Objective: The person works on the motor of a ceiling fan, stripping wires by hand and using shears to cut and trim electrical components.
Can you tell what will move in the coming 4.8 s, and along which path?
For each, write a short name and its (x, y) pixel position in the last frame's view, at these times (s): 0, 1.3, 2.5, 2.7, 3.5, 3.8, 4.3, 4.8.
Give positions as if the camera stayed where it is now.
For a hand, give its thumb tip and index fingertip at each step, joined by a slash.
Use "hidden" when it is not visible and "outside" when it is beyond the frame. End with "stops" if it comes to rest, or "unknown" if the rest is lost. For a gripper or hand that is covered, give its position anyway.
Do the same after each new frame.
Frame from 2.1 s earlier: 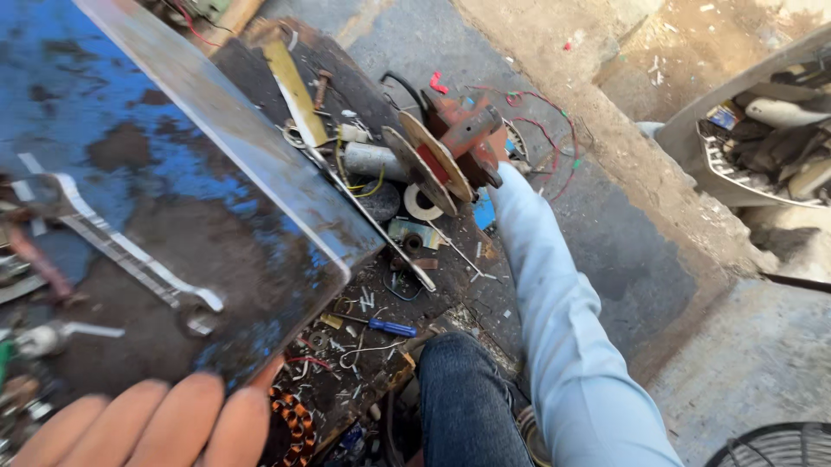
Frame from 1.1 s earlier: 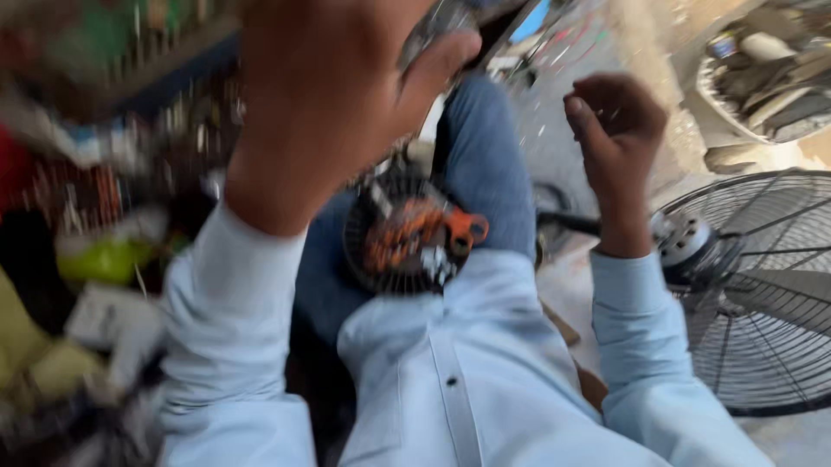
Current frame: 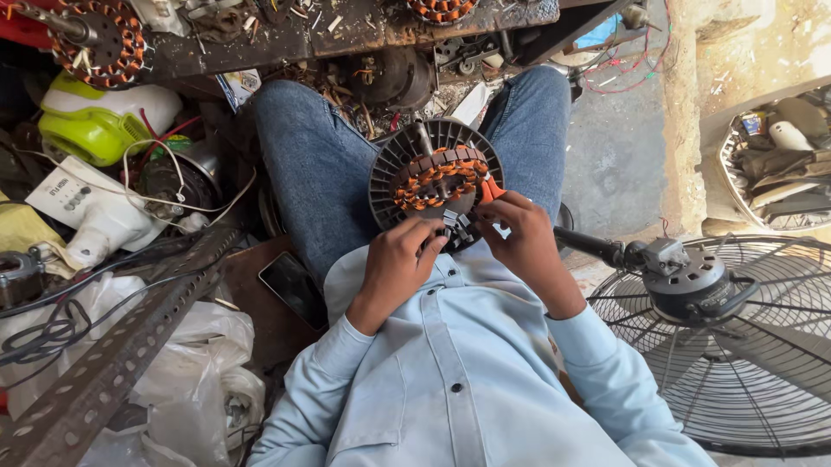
orange-handled scissors: (490, 189) (483, 183) (451, 278) (457, 277) (445, 219) (456, 216) (468, 226) (480, 252)
left hand: (444, 238)/(442, 226) (439, 238)/(441, 242) (421, 239)/(421, 241) (421, 237)/(422, 239) (400, 221)/(398, 214) (433, 234)/(429, 225) (452, 238)/(450, 221) (448, 251)/(448, 254)
right hand: (476, 225)/(474, 212) (490, 211)/(500, 185) (456, 307)/(451, 264) (470, 299)/(458, 265) (460, 232)/(456, 209) (466, 231)/(465, 207) (473, 240)/(475, 213) (464, 260)/(476, 233)

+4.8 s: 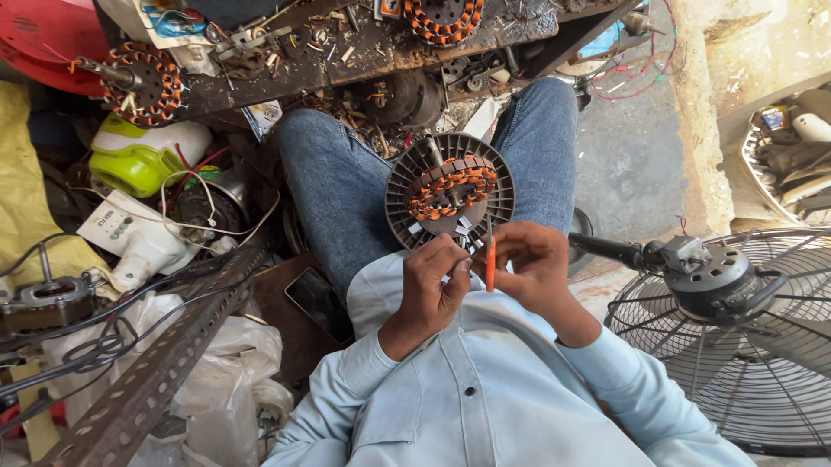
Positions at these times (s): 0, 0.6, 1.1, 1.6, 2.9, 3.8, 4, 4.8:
orange-handled scissors: (491, 252) (470, 283) (471, 284) (479, 283) (475, 286) (470, 287) (469, 284) (487, 262)
left hand: (463, 259)/(464, 262) (443, 259)/(439, 261) (436, 260)/(434, 269) (448, 268)/(446, 276) (441, 265)/(435, 281) (434, 275)/(436, 288) (430, 272)/(429, 287) (425, 258)/(426, 264)
right hand: (479, 269)/(489, 241) (474, 326)/(467, 284) (487, 316)/(471, 277) (489, 324)/(480, 287) (483, 323)/(481, 296) (486, 319)/(477, 294) (489, 307)/(475, 287) (489, 288)/(485, 262)

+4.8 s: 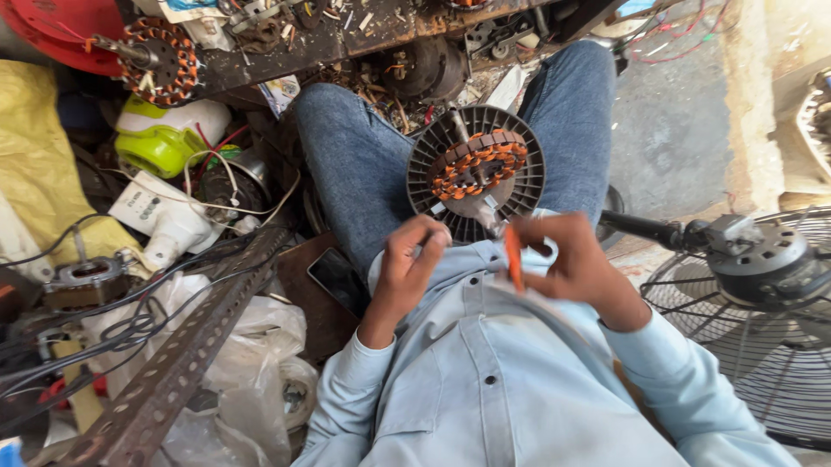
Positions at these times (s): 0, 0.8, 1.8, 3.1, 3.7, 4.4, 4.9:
orange-handled scissors: (508, 241) (490, 210) (536, 228) (519, 243) (500, 272) (502, 270) (542, 236)
left hand: (442, 236)/(443, 243) (437, 210)/(430, 206) (387, 219)/(370, 206) (497, 264)/(492, 254) (462, 246)/(468, 244) (464, 250)/(470, 247) (457, 240)/(458, 239)
right hand: (509, 268)/(506, 241) (502, 224)/(497, 195) (517, 246)/(525, 217) (504, 259)/(512, 230) (499, 310)/(503, 268) (505, 306)/(509, 278) (543, 254)/(535, 232)

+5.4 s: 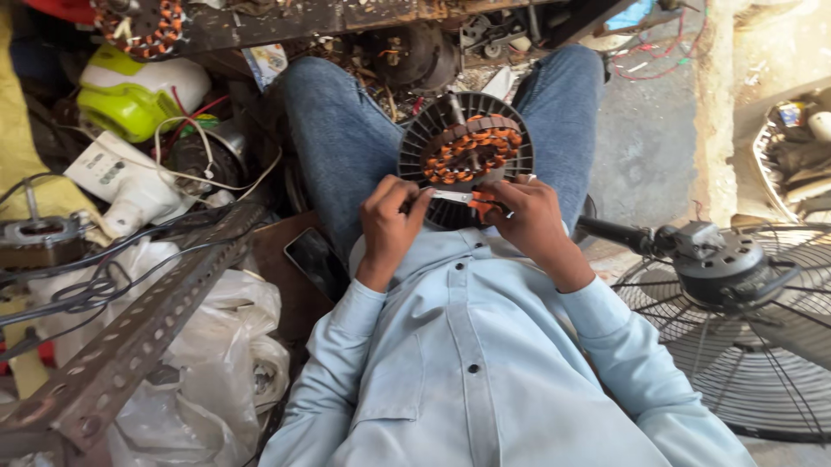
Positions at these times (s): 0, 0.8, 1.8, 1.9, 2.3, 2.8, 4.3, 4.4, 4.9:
orange-handled scissors: (474, 200) (498, 190) (472, 199) (488, 189) (511, 180) (494, 200) (520, 204) (524, 204) (488, 239)
left hand: (430, 189)/(417, 193) (434, 191)/(416, 208) (455, 217)/(454, 208) (450, 211)/(449, 204) (433, 198)/(437, 190) (453, 201)/(455, 203) (469, 214)/(472, 219) (472, 215)/(474, 219) (453, 211)/(454, 219)
right hand: (487, 209)/(484, 191) (508, 208)/(506, 178) (471, 220)/(473, 188) (482, 210)/(486, 182) (494, 200)/(503, 171) (492, 215)/(498, 188) (480, 225)/(502, 202) (483, 226)/(506, 203) (474, 269)/(480, 239)

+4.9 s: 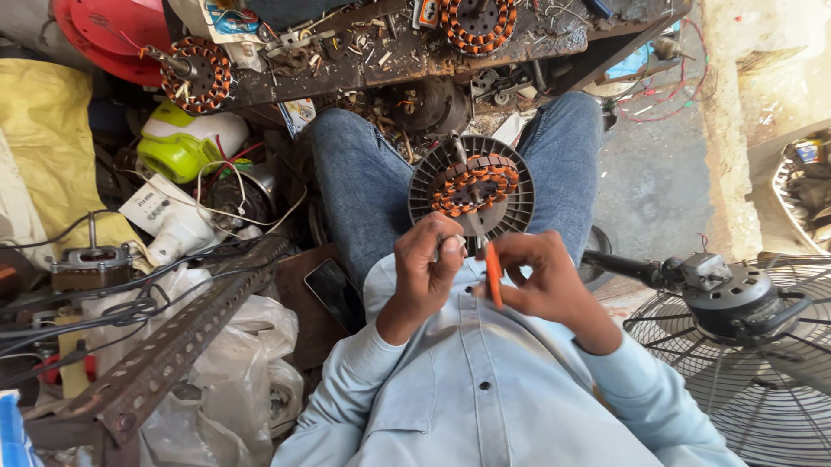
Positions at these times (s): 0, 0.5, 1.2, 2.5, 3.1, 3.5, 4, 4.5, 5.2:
orange-handled scissors: (492, 263) (490, 269) (495, 272) (483, 230) (518, 236) (511, 255) (478, 262) (481, 260) (487, 261)
small white insulation piece: hidden hidden hidden hidden (481, 238) (485, 253) (454, 230) (459, 227) (453, 221)
left hand: (457, 236)/(458, 243) (463, 239)/(460, 240) (462, 243)/(459, 253) (424, 210)/(422, 204) (477, 243)/(477, 249) (476, 248)/(475, 249) (448, 231)/(458, 236) (454, 232)/(464, 232) (456, 234)/(466, 236)
right hand: (479, 292)/(484, 263) (489, 312)/(495, 280) (500, 308)/(506, 287) (495, 246)/(489, 222) (485, 251)/(503, 235) (485, 269)/(499, 251) (467, 297)/(490, 278) (472, 293)/(491, 276) (480, 300)/(502, 282)

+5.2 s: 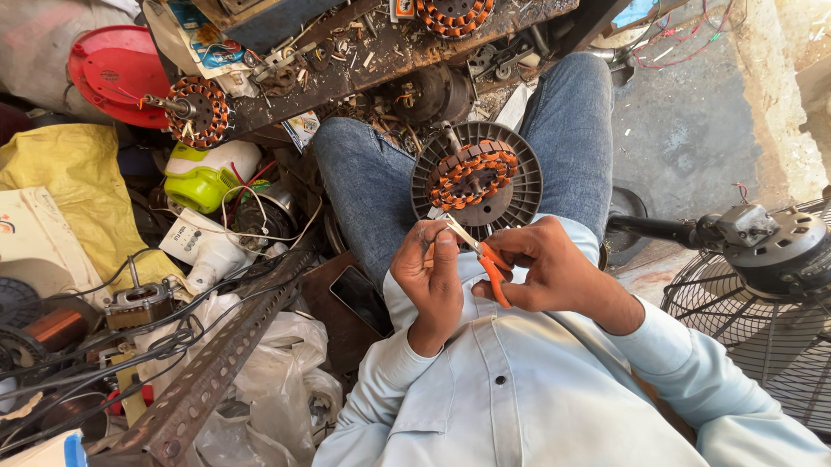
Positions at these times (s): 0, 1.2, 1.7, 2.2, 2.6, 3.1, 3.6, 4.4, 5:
orange-handled scissors: (483, 254) (491, 227) (521, 201) (529, 209) (509, 227) (480, 252) (488, 254) (513, 222) (503, 221)
small white insulation piece: (441, 219) (417, 195) hidden hidden hidden hidden hidden hidden hidden
left hand: (446, 232)/(458, 231) (413, 206)/(412, 198) (468, 236)/(463, 229) (476, 229)/(479, 220) (459, 228)/(466, 237) (447, 223)/(450, 224) (452, 225)/(455, 235) (425, 211)/(429, 215) (418, 203)/(415, 193)
right hand: (480, 295)/(501, 273) (510, 236)/(495, 215) (491, 218)/(503, 202) (488, 221)/(507, 205) (470, 241)/(489, 219) (476, 294)/(490, 266) (488, 297)/(500, 267) (514, 248)/(517, 236) (513, 236)/(508, 219)

